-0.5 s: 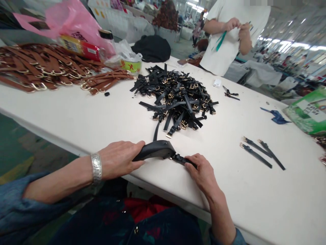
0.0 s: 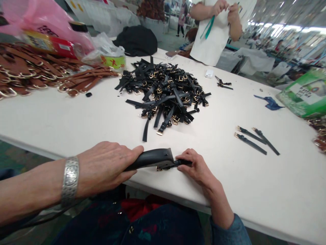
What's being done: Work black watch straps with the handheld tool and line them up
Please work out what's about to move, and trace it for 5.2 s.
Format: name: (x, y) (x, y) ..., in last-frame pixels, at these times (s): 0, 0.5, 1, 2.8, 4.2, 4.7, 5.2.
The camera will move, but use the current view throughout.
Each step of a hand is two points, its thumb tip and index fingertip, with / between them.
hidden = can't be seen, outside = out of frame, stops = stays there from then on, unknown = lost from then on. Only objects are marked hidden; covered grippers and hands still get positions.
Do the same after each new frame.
black handheld electric trimmer: (146, 159) (153, 160) (133, 169) (139, 169) (142, 168) (137, 167) (131, 166)
black watch strap with gold buckle: (176, 164) (176, 165) (179, 163) (183, 162) stops
left hand: (132, 167)/(136, 161) (136, 163)/(142, 161) (115, 173)/(119, 173) (123, 173)/(124, 175) (128, 174)/(127, 174) unknown
right hand: (179, 168)/(172, 161) (178, 169)/(173, 162) (177, 167)/(173, 162) (169, 167)/(167, 164) (172, 162)/(171, 165) (172, 161)/(171, 164) (173, 161)/(170, 162)

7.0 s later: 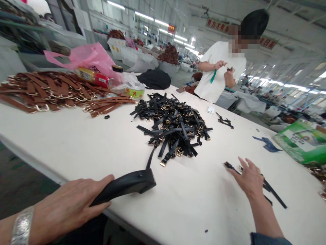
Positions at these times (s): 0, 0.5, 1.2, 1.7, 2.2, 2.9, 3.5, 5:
black handheld electric trimmer: (122, 186) (126, 188) (132, 192) (135, 192) (128, 207) (137, 197) (135, 200) (146, 191)
black watch strap with gold buckle: (233, 169) (229, 163) stops
black watch strap with gold buckle: (171, 152) (171, 157) (175, 198) (175, 202) (178, 216) (177, 217) (182, 220) (177, 219)
right hand: (231, 165)/(234, 160) (171, 159)/(167, 159) (170, 201)/(168, 195) (174, 206)/(171, 203) (176, 219)/(172, 217) (173, 212)/(168, 209) (175, 209)/(171, 216) (174, 216)/(171, 211)

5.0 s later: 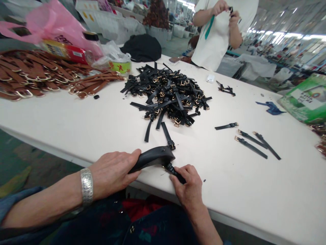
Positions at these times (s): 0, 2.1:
black handheld electric trimmer: (148, 158) (133, 168)
left hand: (138, 169)/(137, 163) (114, 172)/(124, 170)
right hand: (175, 174)/(173, 171) (177, 174)/(167, 163)

